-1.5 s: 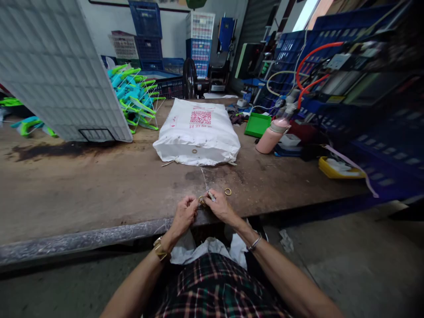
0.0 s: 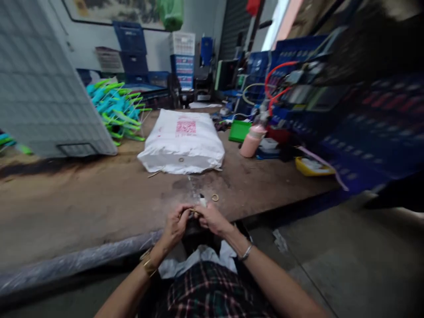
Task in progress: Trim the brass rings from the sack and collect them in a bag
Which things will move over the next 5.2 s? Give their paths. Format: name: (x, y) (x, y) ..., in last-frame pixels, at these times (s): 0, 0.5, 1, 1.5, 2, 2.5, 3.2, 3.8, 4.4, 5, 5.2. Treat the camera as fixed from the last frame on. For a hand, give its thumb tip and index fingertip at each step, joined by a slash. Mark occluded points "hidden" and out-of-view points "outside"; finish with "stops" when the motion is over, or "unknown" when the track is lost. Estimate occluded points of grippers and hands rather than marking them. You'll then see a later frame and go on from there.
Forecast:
small trimming knife: (203, 201) (198, 204) (195, 205) (196, 202) (190, 214) (190, 215) (190, 205) (187, 207) (185, 211) stops
brass ring: (194, 213) (190, 213) (187, 214) (187, 212) (185, 212) (185, 213) (173, 214) (175, 218) (174, 218) (175, 224) (175, 225)
left hand: (191, 211)/(193, 210) (189, 210)/(188, 216) (188, 212)/(188, 216) (185, 212)/(186, 217) (186, 213)/(185, 217) (185, 214)/(183, 219) (173, 216)/(174, 220) (171, 215)/(171, 221) (174, 218)/(173, 222) (177, 223)/(175, 223) (177, 225)/(174, 225)
right hand: (192, 208)/(194, 212) (191, 209)/(192, 212) (188, 206)/(191, 213) (190, 204)/(190, 210) (194, 218)/(189, 217) (193, 219)/(189, 216) (186, 208)/(185, 212) (178, 212)/(180, 216) (176, 217)/(174, 217) (177, 218)/(175, 218) (175, 220)/(174, 218)

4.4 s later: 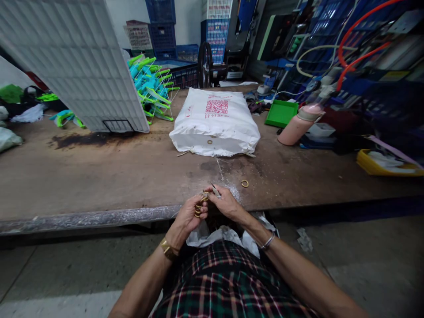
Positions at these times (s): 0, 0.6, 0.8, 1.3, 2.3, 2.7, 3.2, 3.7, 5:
small trimming knife: (216, 191) (216, 189) (216, 190) (216, 190) (219, 194) (249, 182) (243, 180) (221, 194) (221, 198)
handful of brass rings: (197, 211) (200, 213) (199, 214) (199, 214) (201, 216) (204, 218) (205, 217) hidden hidden
brass ring: (205, 195) (206, 201) (205, 201) (205, 202) (208, 204) (211, 208) hidden hidden hidden
brass ring: (244, 183) (244, 183) (244, 183) (244, 183) (244, 183) (241, 183) (237, 183) (213, 199) (210, 200)
left hand: (205, 195)/(204, 198) (208, 200)/(205, 200) (207, 202)/(204, 201) (208, 204)/(205, 202) (210, 204)/(206, 205) (213, 208)/(216, 202) (213, 200)/(209, 204) (213, 196)/(212, 202) (208, 200)/(206, 207)
right hand: (208, 194)/(205, 194) (208, 196)/(205, 195) (207, 197)/(205, 195) (208, 197)/(208, 200) (225, 199)/(221, 198) (246, 182)/(248, 181) (240, 182)/(239, 182) (215, 195)/(215, 198) (213, 197)/(216, 204)

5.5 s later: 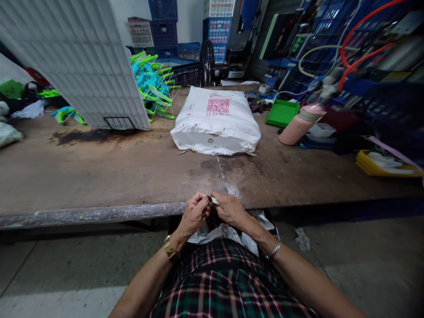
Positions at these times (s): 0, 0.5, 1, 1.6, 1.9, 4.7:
small trimming knife: (214, 201) (227, 189) (232, 187) (231, 184) (233, 180) (175, 138)
brass ring: (209, 198) (215, 219) hidden hidden hidden hidden
left hand: (209, 197)/(207, 204) (212, 219)/(210, 226) (215, 219)/(211, 218) (226, 226)/(225, 229) (225, 197)/(224, 196) (178, 138)/(178, 137)
right hand: (216, 203)/(212, 204) (230, 193)/(228, 190) (236, 188)/(234, 186) (236, 186)/(231, 185) (229, 175)/(223, 181) (196, 137)/(197, 141)

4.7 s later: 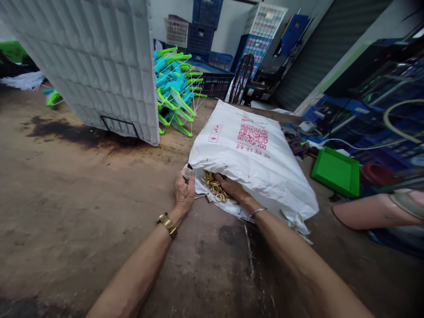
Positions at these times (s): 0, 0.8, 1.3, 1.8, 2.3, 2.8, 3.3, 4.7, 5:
small trimming knife: (187, 172) (183, 172) (182, 172) (183, 173) (185, 187) (193, 214) outside (293, 311) outside
pile of brass rings: (214, 186) (206, 197) (209, 221) (203, 231) (205, 230) (207, 237) stops
left hand: (192, 174)/(192, 171) (188, 171)/(192, 174) (189, 172)/(192, 173) (188, 172)/(192, 177) (194, 189)/(199, 189) (200, 223)/(205, 221) outside (223, 291)/(222, 285) (225, 301)/(224, 303)
right hand: (215, 176)/(214, 176) (206, 201)/(206, 186) (203, 187)/(202, 175) (200, 217)/(192, 202) (208, 200)/(204, 191) (217, 227)/(210, 211) outside/(227, 312) (285, 308)/(277, 296) (294, 316)/(278, 295)

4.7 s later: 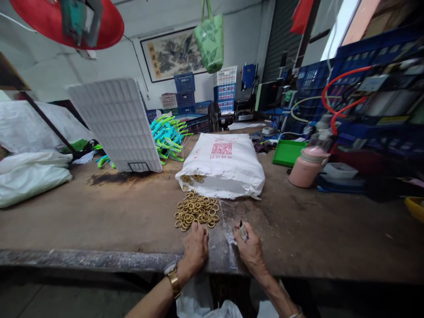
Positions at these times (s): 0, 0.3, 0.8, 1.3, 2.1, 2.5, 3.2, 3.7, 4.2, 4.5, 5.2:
small trimming knife: (242, 231) (243, 234) (218, 248) (216, 249) (219, 258) (212, 263) (196, 227) (196, 224) (207, 246) (212, 242) (213, 246)
brass ring: hidden (197, 228) (204, 253) (202, 260) (206, 261) (205, 260) (194, 274) hidden hidden hidden hidden
brass ring: hidden hidden hidden hidden hidden hidden hidden hidden (199, 248) (200, 256) (201, 260)
left hand: (205, 234)/(206, 234) (201, 230)/(203, 234) (201, 249)/(203, 254) (204, 256)/(203, 263) (203, 260)/(204, 268) (204, 261)/(203, 267) (196, 268)/(198, 274) (186, 253)/(182, 270) (196, 242)/(196, 249) (198, 249)/(199, 256) (198, 258)/(201, 266)
right hand: (235, 229)/(236, 229) (237, 227)/(234, 226) (207, 248)/(205, 249) (204, 251)/(207, 258) (213, 258)/(209, 253) (215, 269)/(208, 263) (200, 232)/(196, 223) (199, 226)/(197, 221) (202, 246)/(201, 245) (203, 243)/(206, 257) (205, 249)/(207, 258)

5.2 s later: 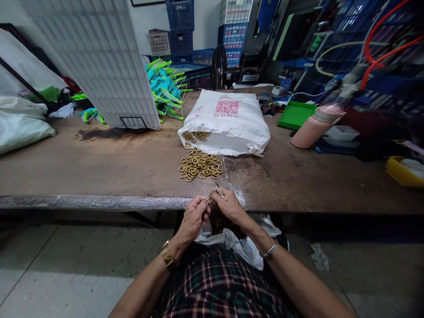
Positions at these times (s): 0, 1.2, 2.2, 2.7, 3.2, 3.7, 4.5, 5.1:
small trimming knife: (219, 191) (198, 179) (225, 188) (221, 190) (213, 202) (217, 185) (227, 173) (223, 189)
brass ring: (209, 201) (193, 218) hidden hidden hidden hidden hidden hidden
brass ring: hidden hidden (211, 200) (211, 200) (208, 200) (212, 202) (200, 209) hidden
left hand: (208, 198)/(209, 205) (198, 203)/(199, 206) (210, 195)/(208, 202) (211, 196)/(211, 202) (210, 197)/(208, 205) (210, 201)/(209, 210) (204, 197)/(203, 203) (211, 197)/(210, 202)
right hand: (212, 193)/(213, 200) (204, 181)/(201, 178) (213, 193)/(216, 199) (212, 194)/(213, 200) (214, 203)/(210, 205) (219, 188)/(217, 186) (222, 174)/(222, 178) (212, 193)/(215, 198)

